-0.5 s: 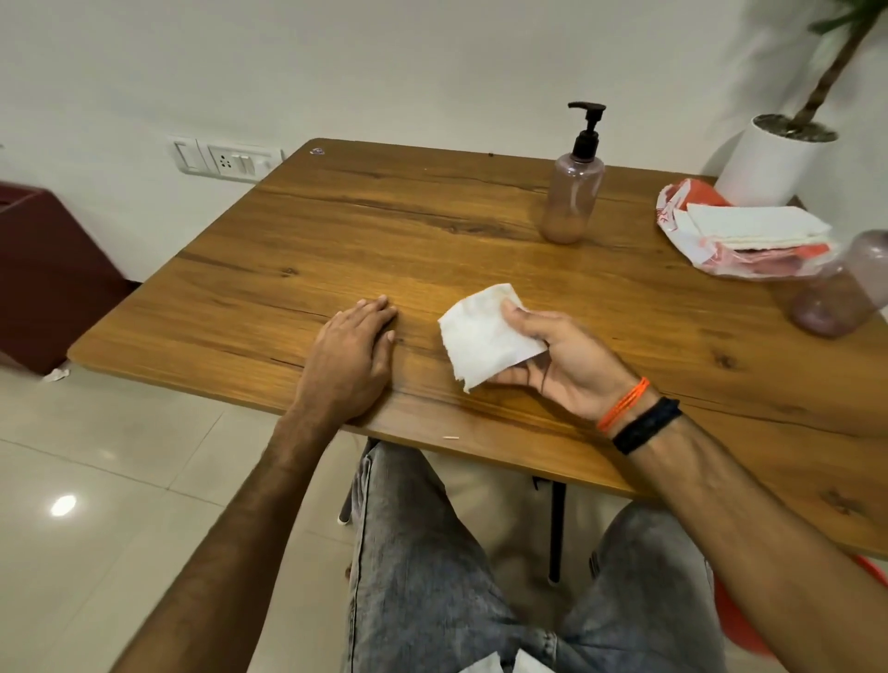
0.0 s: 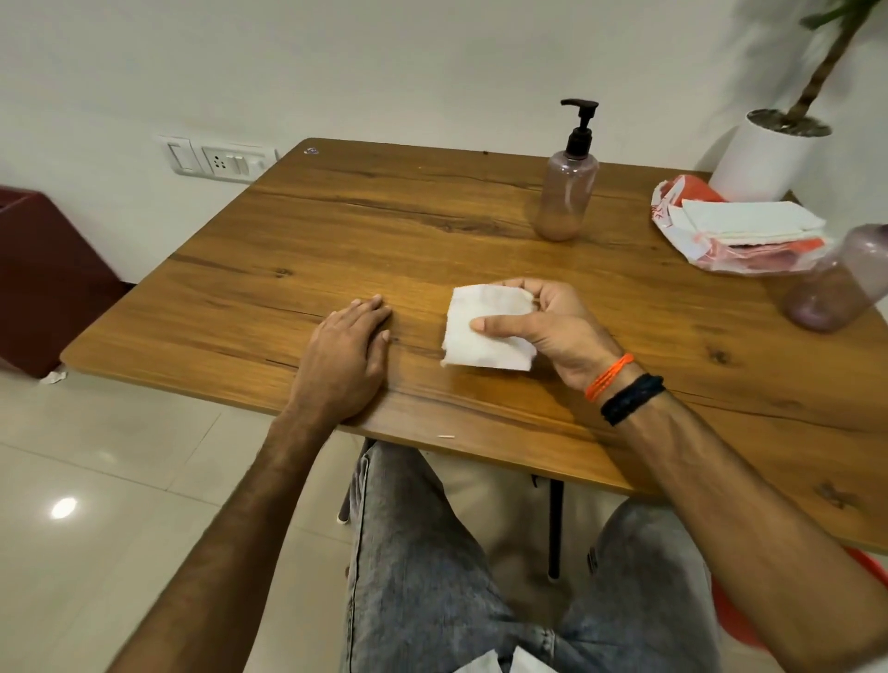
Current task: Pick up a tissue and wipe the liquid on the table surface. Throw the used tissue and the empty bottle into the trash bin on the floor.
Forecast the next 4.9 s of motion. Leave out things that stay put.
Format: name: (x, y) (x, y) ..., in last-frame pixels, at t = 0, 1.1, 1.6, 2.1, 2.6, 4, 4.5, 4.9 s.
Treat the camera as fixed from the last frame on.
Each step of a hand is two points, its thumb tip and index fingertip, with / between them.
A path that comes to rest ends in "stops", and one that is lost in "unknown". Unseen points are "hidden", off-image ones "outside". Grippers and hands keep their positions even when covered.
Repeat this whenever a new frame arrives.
white paper tissue: (488, 326) (467, 421) (539, 272) (451, 383) (516, 323) (857, 339) outside outside
left hand: (385, 332)/(388, 305) (384, 333)/(387, 306) (396, 314)/(393, 291) (396, 309)/(395, 284) (421, 291)/(424, 269) (839, 335)/(841, 324) outside outside
right hand: (474, 329)/(481, 297) (460, 430)/(454, 410) (564, 280)/(539, 263) (474, 398)/(435, 378) (522, 319)/(507, 305) (876, 346)/(882, 325) outside outside

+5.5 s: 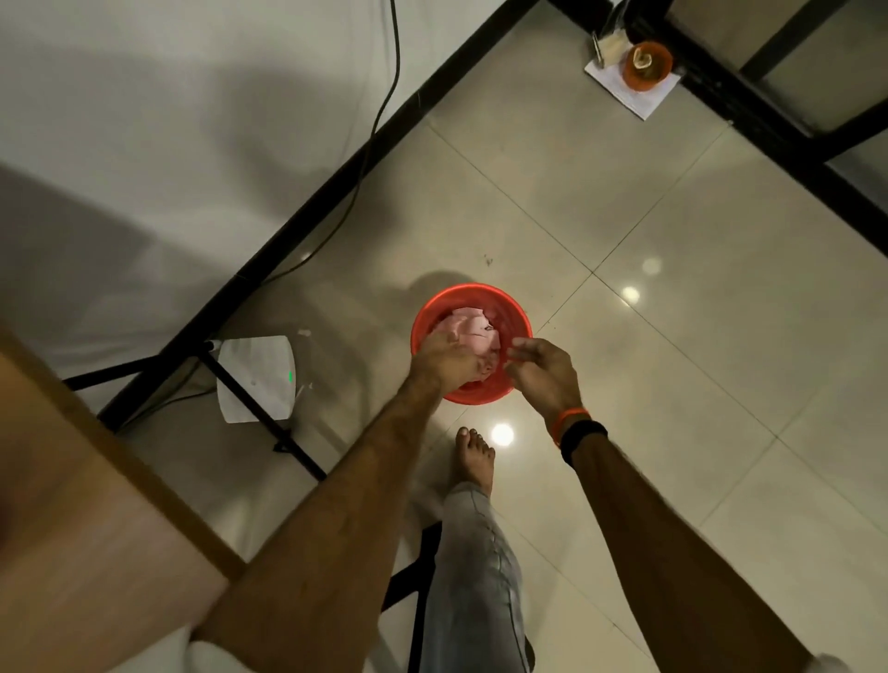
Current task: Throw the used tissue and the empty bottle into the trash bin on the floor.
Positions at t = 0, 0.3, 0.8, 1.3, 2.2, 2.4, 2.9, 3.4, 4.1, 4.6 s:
empty purple plastic bottle without pump: outside outside outside outside (475, 342) (480, 360) (465, 348) (465, 348) hidden hidden
left hand: (482, 365)/(475, 343) (456, 383)/(447, 356) outside outside (473, 393)/(461, 361) (470, 385)/(465, 362) (479, 369)/(465, 347) (301, 454)/(267, 416) outside outside
right hand: (507, 369)/(506, 346) (484, 386)/(481, 358) (98, 660)/(63, 595) outside (472, 387)/(477, 353) (486, 396)/(484, 369) (500, 384)/(504, 355) (394, 461)/(386, 407) outside outside

